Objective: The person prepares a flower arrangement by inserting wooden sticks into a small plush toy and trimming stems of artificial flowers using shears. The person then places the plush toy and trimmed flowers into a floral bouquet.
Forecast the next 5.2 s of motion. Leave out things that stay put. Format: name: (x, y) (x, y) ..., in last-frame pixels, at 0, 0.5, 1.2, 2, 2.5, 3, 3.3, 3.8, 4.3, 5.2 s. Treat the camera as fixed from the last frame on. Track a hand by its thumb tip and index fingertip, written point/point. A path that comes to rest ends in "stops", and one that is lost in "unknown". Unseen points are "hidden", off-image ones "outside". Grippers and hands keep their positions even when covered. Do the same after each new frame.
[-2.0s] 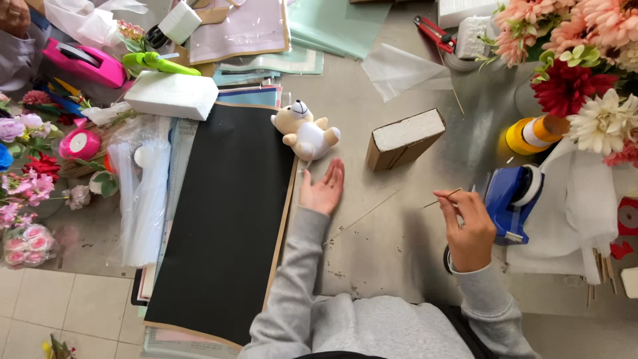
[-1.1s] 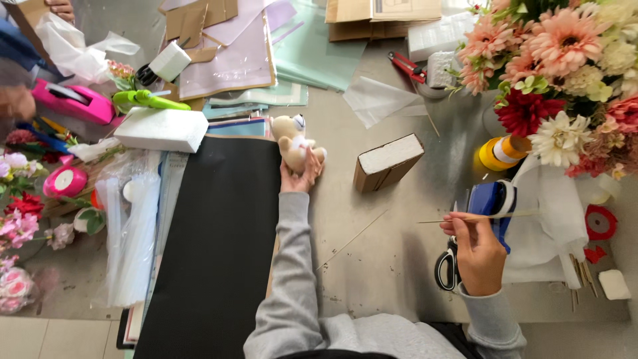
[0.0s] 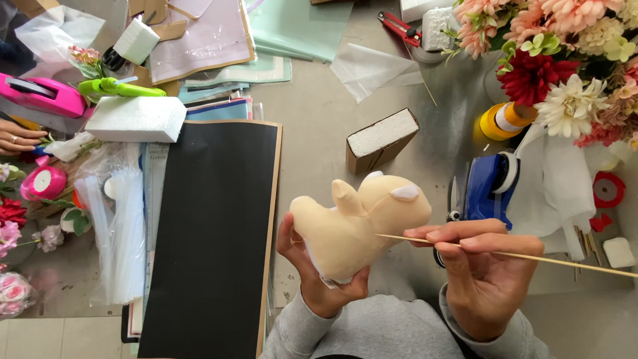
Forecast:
cream plush teddy bear: (357, 223) (347, 226) (345, 231) (350, 194) (367, 204) (366, 207) (346, 203) (368, 215) (355, 210) (387, 217)
wooden skewer: (510, 254) (480, 278) (442, 245) (396, 227) (391, 234) (391, 233) (383, 235) (389, 231) (391, 233) (464, 271)
left hand: (366, 271)/(291, 223) (339, 266)/(290, 208) (332, 262)/(305, 227) (360, 227)/(355, 206) (380, 238)/(367, 215) (382, 239)/(385, 226) (358, 235)/(331, 206) (383, 241)/(394, 238) (380, 246)/(355, 221) (396, 257)/(388, 224)
right hand: (446, 246)/(477, 247) (411, 262)/(397, 258) (393, 243)/(382, 233) (396, 238)/(393, 225) (397, 249)/(399, 241) (399, 246)/(398, 238) (391, 251)/(391, 243) (396, 245)/(395, 239) (403, 248)/(400, 243) (412, 241)/(411, 239)

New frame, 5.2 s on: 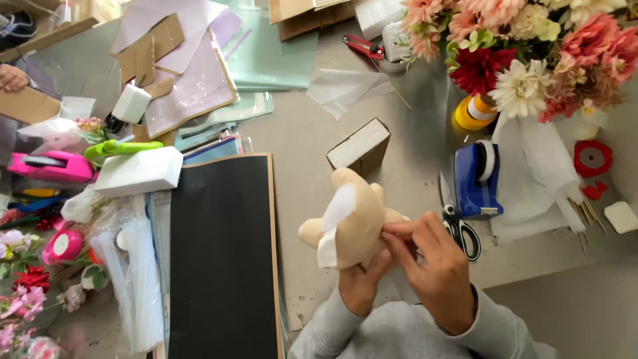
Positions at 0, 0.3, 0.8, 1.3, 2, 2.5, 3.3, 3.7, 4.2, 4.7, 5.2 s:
cream plush teddy bear: (353, 219) (384, 205) (363, 223) (372, 229) (374, 229) (381, 232) (378, 233) (384, 235) (383, 233) (357, 223) (378, 231)
wooden skewer: (437, 257) (466, 266) (395, 246) (399, 244) (409, 252) (412, 252) (429, 270) (435, 273) (415, 256) (396, 240) (332, 233)
left hand: (385, 257)/(375, 228) (374, 280)/(315, 212) (337, 232)/(330, 237) (339, 238)/(343, 246) (350, 248)/(344, 248) (354, 256)/(355, 243) (350, 259)/(346, 251) (366, 261)/(359, 255) (366, 252)/(352, 255) (313, 236)/(314, 212) (387, 253)/(351, 199)
right hand: (388, 238)/(387, 236) (408, 234)/(408, 232) (403, 259)/(395, 244) (408, 249)/(409, 250) (405, 263)/(419, 250) (416, 256)/(421, 255) (411, 264)/(414, 260) (412, 262)/(417, 263) (405, 257)/(411, 256) (414, 251)/(416, 247) (401, 258)/(402, 252)

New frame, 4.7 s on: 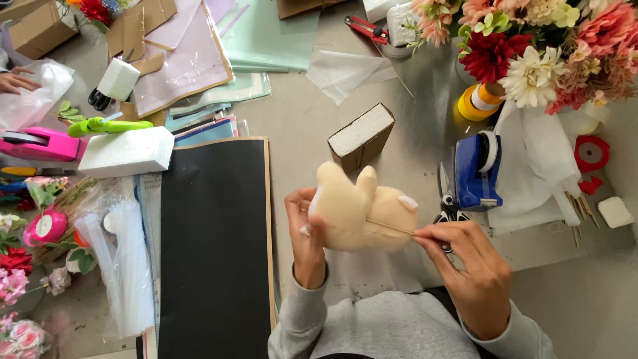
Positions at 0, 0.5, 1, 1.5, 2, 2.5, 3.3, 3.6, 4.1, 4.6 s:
cream plush teddy bear: (361, 211) (382, 220) (351, 212) (363, 217) (360, 216) (367, 218) (264, 231) (248, 247) (289, 230) (317, 219)
wooden skewer: (401, 229) (334, 221) (334, 218) (327, 223) (322, 218) (315, 221) (219, 253) (207, 274) (240, 252) (264, 239)
wooden skewer: (337, 219) (337, 219) (337, 219) (337, 219) (337, 219) (337, 219) (337, 219) (322, 237) (271, 262) (328, 225)
left hand: (316, 224)/(315, 199) (390, 243)/(354, 186) (329, 224)/(325, 203) (350, 233)/(343, 214) (333, 224)/(338, 210) (358, 227)/(352, 222) (240, 248)/(218, 234) (238, 268)/(201, 258) (280, 259)/(241, 232) (313, 255)/(262, 214)
right hand: (419, 241)/(421, 238) (406, 248)/(407, 242) (422, 235)/(431, 221) (418, 231)/(417, 231) (410, 236)/(414, 218) (403, 235)/(420, 228) (356, 216)/(359, 211) (337, 243)/(340, 237) (375, 245)/(365, 241) (388, 229)/(380, 228)

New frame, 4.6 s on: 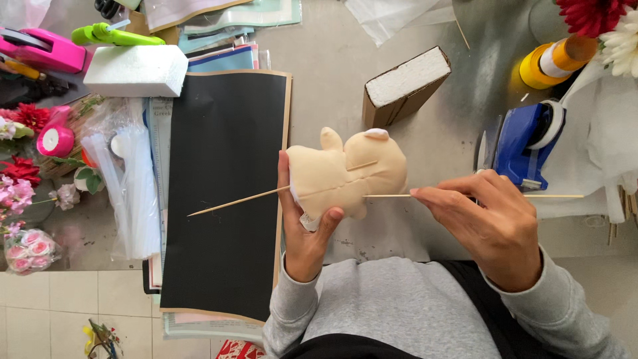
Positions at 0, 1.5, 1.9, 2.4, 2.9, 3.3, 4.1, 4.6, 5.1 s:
cream plush teddy bear: (345, 176) (353, 187) (344, 195) (350, 204) (354, 200) (361, 201) (350, 180) (366, 195) (361, 203)
wooden skewer: (283, 188) (314, 145) (304, 149) (308, 157) (319, 143) (323, 147) (319, 127) (315, 151) (307, 158)
wooden skewer: (474, 196) (447, 219) (453, 240) (445, 251) (469, 255) (462, 260) (457, 235) (468, 249) (466, 261)
left hand: (337, 214)/(282, 160) (366, 224)/(371, 159) (377, 220)/(374, 175) (383, 231)/(397, 200) (381, 223)/(400, 198) (384, 228)/(389, 201) (371, 208)/(381, 194) (403, 223)/(419, 185) (402, 232)/(416, 194)
right hand: (426, 199)/(418, 196) (404, 212)/(402, 208) (416, 225)/(400, 216) (406, 238)/(397, 224) (405, 233)/(401, 217) (397, 234)/(395, 220) (397, 210)/(390, 200) (401, 226)/(401, 217) (397, 236)/(396, 225)

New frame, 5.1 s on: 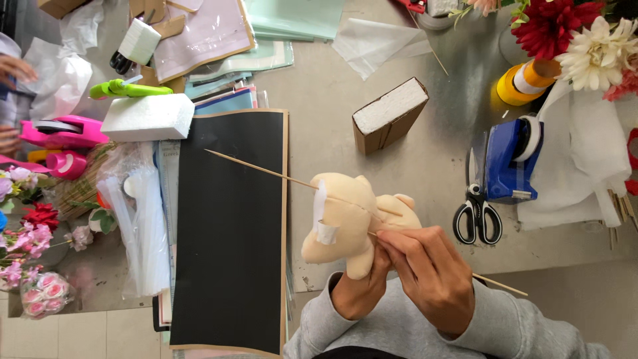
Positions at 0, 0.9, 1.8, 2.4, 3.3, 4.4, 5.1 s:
cream plush teddy bear: (353, 219) (369, 206) (390, 209) (402, 219) (396, 222) stops
wooden skewer: (301, 182) (324, 166) (321, 185) (347, 197) (346, 203) (344, 191) (348, 192)
wooden skewer: (448, 264) (473, 256) (423, 247) hidden hidden (409, 254) (409, 250)
left hand: (391, 244)/(403, 208) (374, 228)/(332, 186) (363, 245)/(341, 215) (389, 259)/(367, 227) (386, 264)/(360, 234) (371, 246)/(359, 226) (382, 253)/(368, 246)
right hand: (386, 247)/(383, 236) (401, 238)/(397, 227) (422, 254)/(434, 247) (424, 258)/(433, 255) (421, 262)/(425, 262) (411, 253)/(418, 251) (415, 253)/(417, 263)

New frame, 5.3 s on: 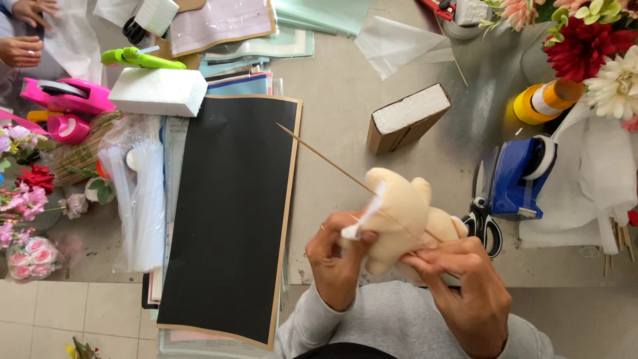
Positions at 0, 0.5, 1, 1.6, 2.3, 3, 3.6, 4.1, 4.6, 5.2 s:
cream plush teddy bear: (407, 221) (397, 217) (415, 227) (387, 207) (356, 200) (381, 215) (393, 221) (393, 215) (381, 204) (394, 204)
wooden skewer: (359, 182) (338, 188) (363, 197) (322, 180) (299, 174) (326, 182) (341, 186) (345, 181) (332, 169) (343, 166)
wooden skewer: (422, 256) (423, 253) (357, 230) (391, 232) (350, 219) (359, 223) (340, 215) (336, 208) (324, 196) (330, 192)
left hand: (372, 236)/(368, 240) (365, 242)/(352, 241) (399, 265)/(376, 251) (362, 236)/(331, 186) (342, 227)/(336, 190) (374, 238)/(392, 205) (400, 248)/(410, 218) (394, 240)/(399, 198) (369, 232)/(381, 198) (386, 233)/(390, 209)
right hand: (406, 264)/(431, 270) (433, 259)/(437, 256) (428, 263)/(437, 263) (422, 262)/(432, 240) (433, 256)/(435, 249) (438, 252)/(435, 249) (424, 257)/(421, 247) (402, 250)/(406, 237) (420, 242)/(426, 216) (421, 245)/(434, 208)

